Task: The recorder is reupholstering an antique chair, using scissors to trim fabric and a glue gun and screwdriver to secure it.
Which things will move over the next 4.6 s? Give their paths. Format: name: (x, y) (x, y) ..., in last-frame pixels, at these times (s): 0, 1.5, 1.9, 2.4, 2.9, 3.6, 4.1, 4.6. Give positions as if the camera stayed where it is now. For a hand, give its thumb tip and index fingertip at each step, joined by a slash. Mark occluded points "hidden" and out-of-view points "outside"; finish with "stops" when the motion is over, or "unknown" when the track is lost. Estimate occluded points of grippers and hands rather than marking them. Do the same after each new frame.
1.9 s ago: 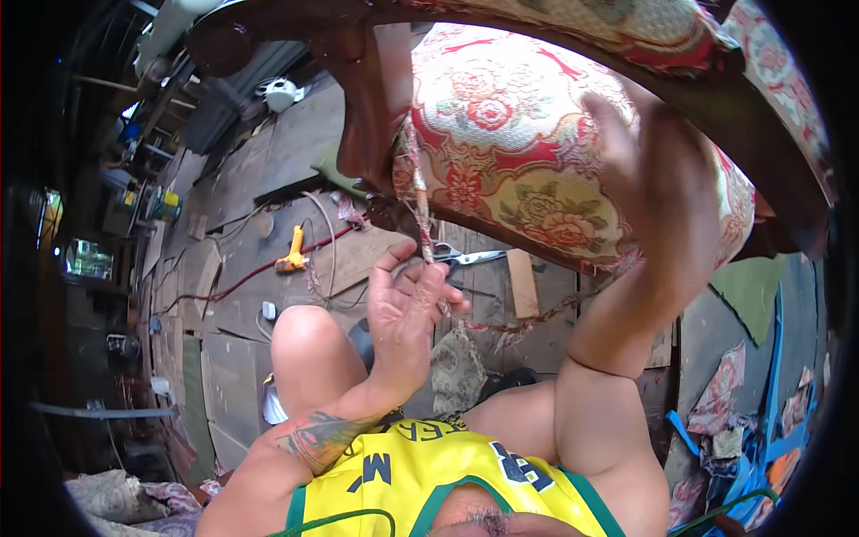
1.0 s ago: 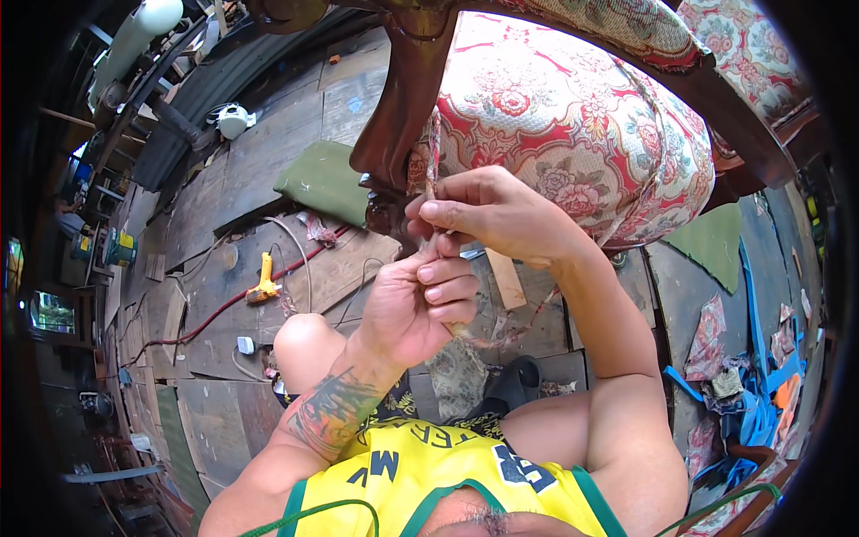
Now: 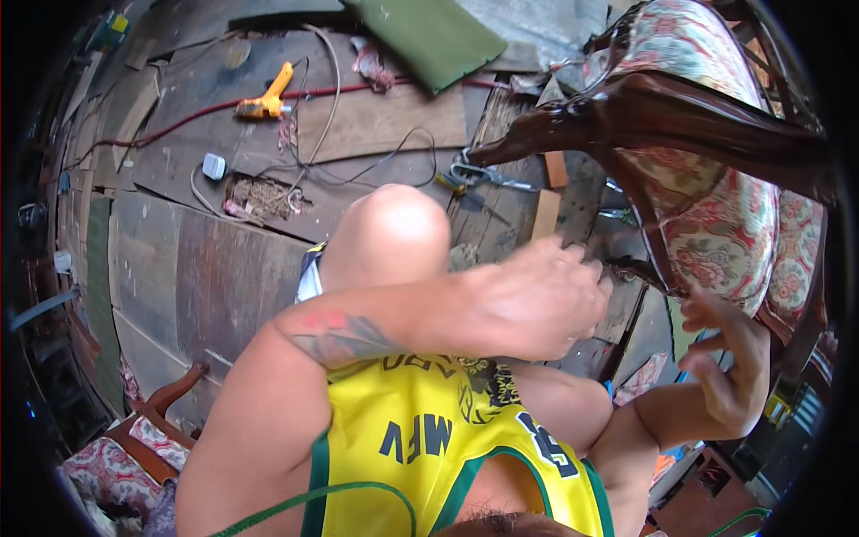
large grey-handled scissors: (489, 176) (555, 259) (684, 367) (639, 332) (664, 330) (695, 273) (702, 266) (704, 264)
floral fabric piping cord: hidden (695, 203) (695, 203) (674, 186) (713, 226) (717, 212) (710, 214) (708, 219)
left hand: (583, 305)/(590, 275) (549, 254)/(572, 255) (703, 357)/(717, 352) (656, 208)/(630, 172) (693, 208)/(704, 200) (696, 230)/(708, 206) (699, 233)/(710, 199) (702, 239)/(712, 204)
right hand: (677, 360)/(695, 286) (621, 408)/(632, 366) (648, 413)/(644, 372) (605, 392)/(620, 320) (619, 370)/(652, 309) (658, 300)/(701, 295) (669, 295)/(712, 287) (674, 295)/(717, 282)

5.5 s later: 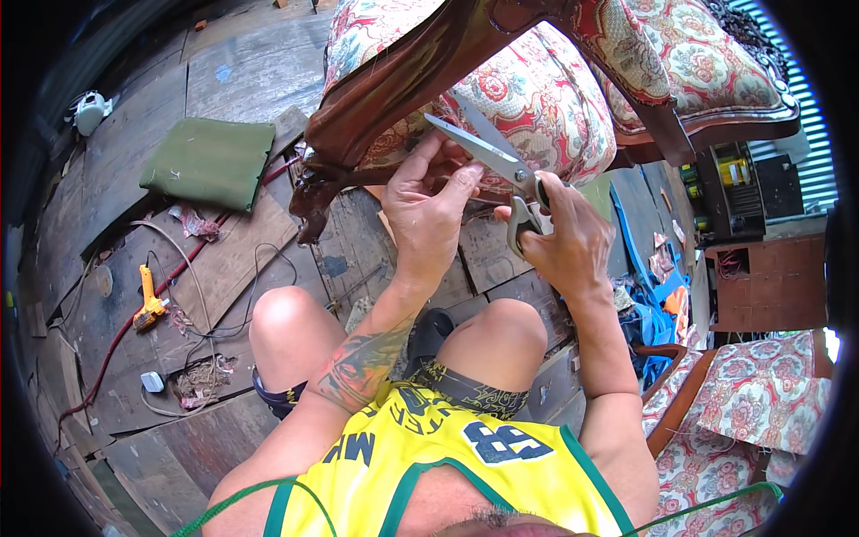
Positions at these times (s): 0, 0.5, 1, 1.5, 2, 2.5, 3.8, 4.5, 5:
large grey-handled scissors: (514, 172) (512, 166) (511, 165) (513, 166) (514, 182) (490, 171) (483, 223) (468, 195) (470, 194)
floral fabric piping cord: (456, 153) (455, 148) (456, 148) (455, 149) (456, 139) (453, 146) (424, 123) (424, 111) (422, 109)
left hand: (475, 166)/(457, 127) (475, 165)/(456, 126) (475, 166)/(457, 125) (478, 166)/(454, 121) (466, 163)/(441, 126) (457, 163)/(435, 127) (421, 155)/(412, 129) (416, 141)/(399, 126) (414, 140)/(398, 126)
right hand: (508, 214)/(543, 173) (531, 215)/(542, 168) (522, 215)/(534, 169) (535, 216)/(540, 169) (507, 228)/(534, 199) (504, 213)/(514, 176) (499, 291)/(480, 262) (489, 238)/(463, 231) (490, 232)/(463, 228)

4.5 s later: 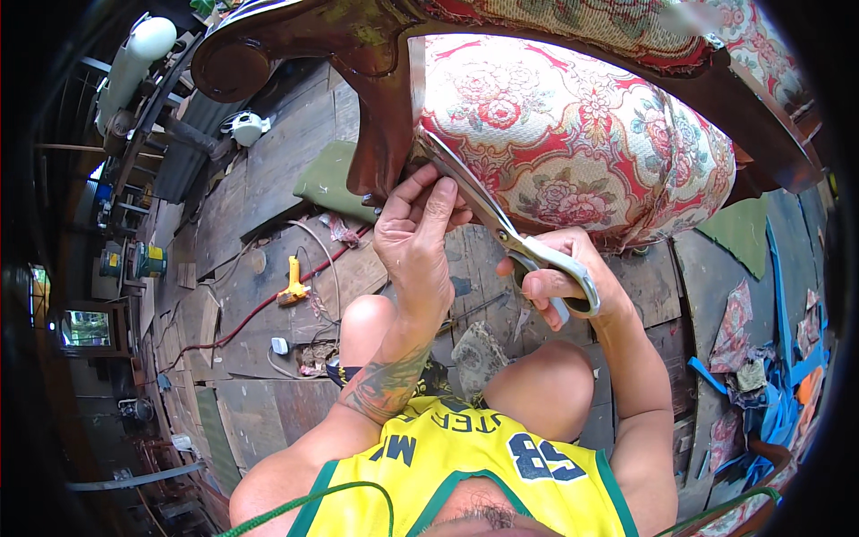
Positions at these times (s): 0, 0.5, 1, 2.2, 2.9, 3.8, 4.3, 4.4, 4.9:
large grey-handled scissors: (507, 236) (504, 236) (504, 235) (503, 239) (504, 244) (515, 248) (522, 258) (521, 260) (501, 245)
left hand: (444, 183)/(437, 167) (440, 181)/(436, 167) (441, 180)/(435, 169) (439, 183)/(436, 169) (440, 182)/(437, 170) (433, 178)/(433, 169) (420, 162)/(429, 163) (421, 165)/(430, 168) (419, 169)/(423, 174)
right hand: (515, 288)/(507, 275) (511, 282)/(505, 272) (509, 284)/(508, 277) (510, 288)/(504, 276) (493, 297)/(499, 277) (509, 313)/(515, 280) (525, 325)/(521, 293) (524, 326)/(519, 293) (494, 304)/(496, 280)

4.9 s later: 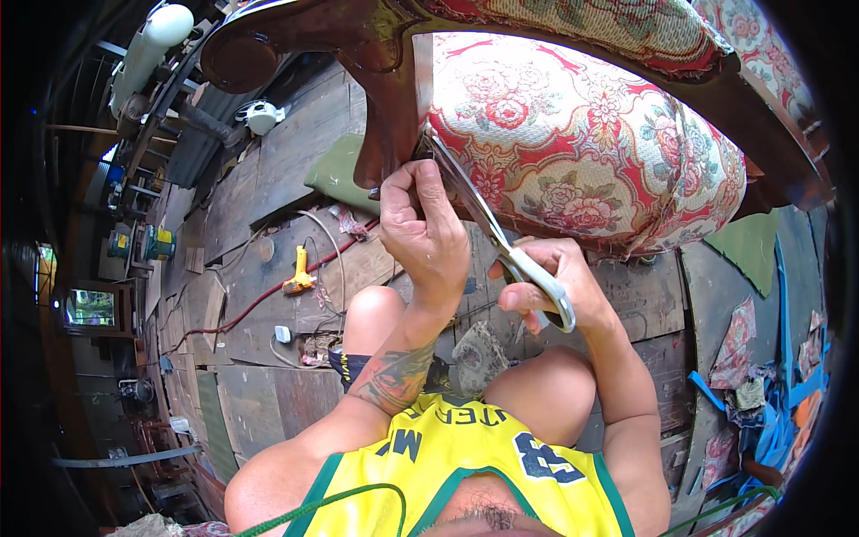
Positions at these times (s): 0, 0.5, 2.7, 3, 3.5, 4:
large grey-handled scissors: (505, 246) (498, 241) (622, 69) (637, 103) stops
floral fabric piping cord: (425, 149) (424, 152) (431, 164) (428, 152) (412, 169) (403, 163)
left hand: (426, 166)/(430, 170) (425, 171)/(430, 173) (434, 198)/(420, 193) (437, 188)/(426, 188) (404, 202)/(399, 202) (384, 197)/(382, 199)
right hand: (494, 305)/(498, 281) (488, 298)/(494, 276) (620, 112)/(606, 76) (513, 136)/(495, 113) (459, 143)/(434, 121) (455, 143)/(434, 123)

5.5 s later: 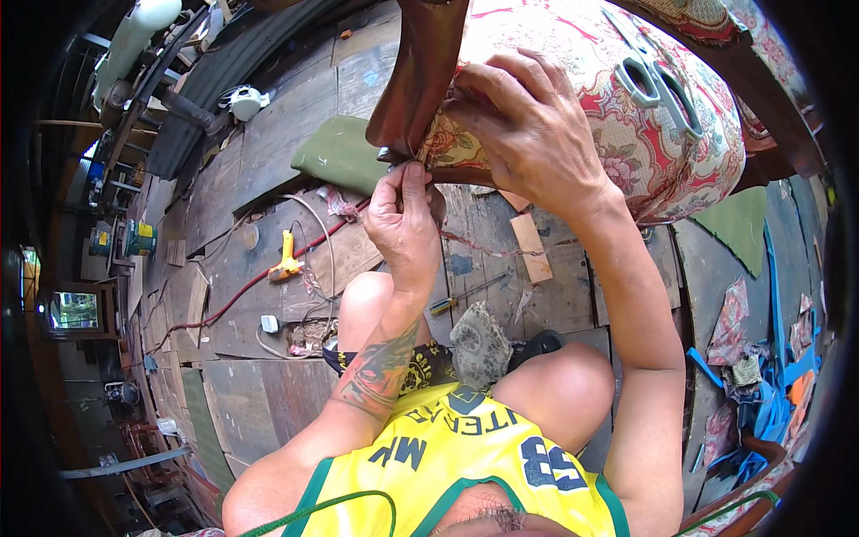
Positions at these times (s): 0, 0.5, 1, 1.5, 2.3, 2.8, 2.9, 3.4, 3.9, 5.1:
floral fabric piping cord: (428, 141) (447, 149) (456, 151) (483, 152) (520, 107) (513, 114) (515, 117) (508, 125) (506, 119) hidden
left hand: (415, 166)/(422, 165) (460, 183)/(452, 174) (458, 187)/(447, 172) (456, 191)/(454, 169) (465, 161)/(430, 112) (467, 155)/(432, 121) (468, 168)/(435, 130) (337, 166)/(341, 150) (445, 175)/(431, 129) (373, 273)/(371, 272)
right hand: (480, 131)/(461, 111) (484, 149)/(455, 118) (542, 214)/(531, 187) (496, 222)/(490, 194) (576, 137)/(583, 119) (569, 154)/(575, 140) (566, 161)/(573, 149) (557, 171)/(565, 160) (551, 162)/(563, 161) (542, 342)/(550, 319)

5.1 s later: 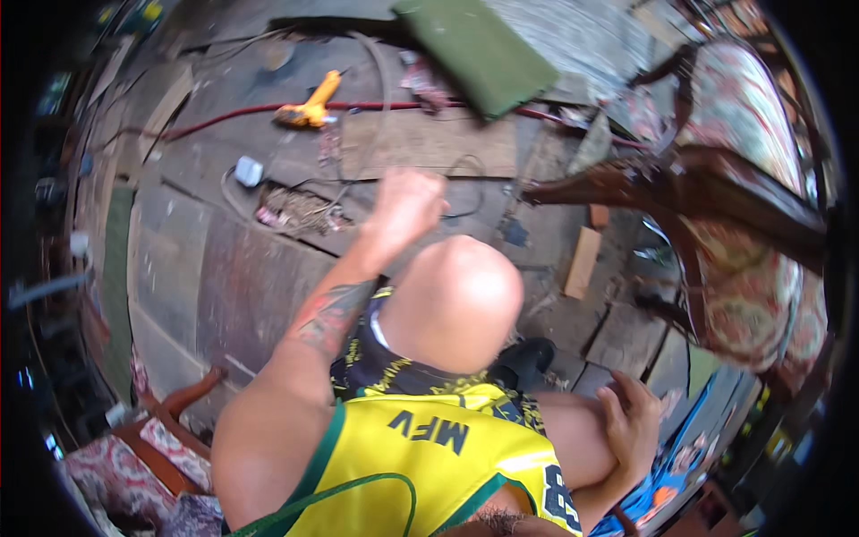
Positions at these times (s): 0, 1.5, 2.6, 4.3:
yellow glue gun: (310, 107) (437, 157) (689, 383) (701, 522)
floral fabric piping cord: hidden (750, 274) (764, 254) hidden
left hand: (452, 200)/(446, 195) (467, 132)/(394, 89) (696, 230)/(698, 218) (380, 276)/(360, 249)
right hand: (607, 392)/(619, 375) (591, 325)/(658, 259) (655, 386)/(677, 378) unknown

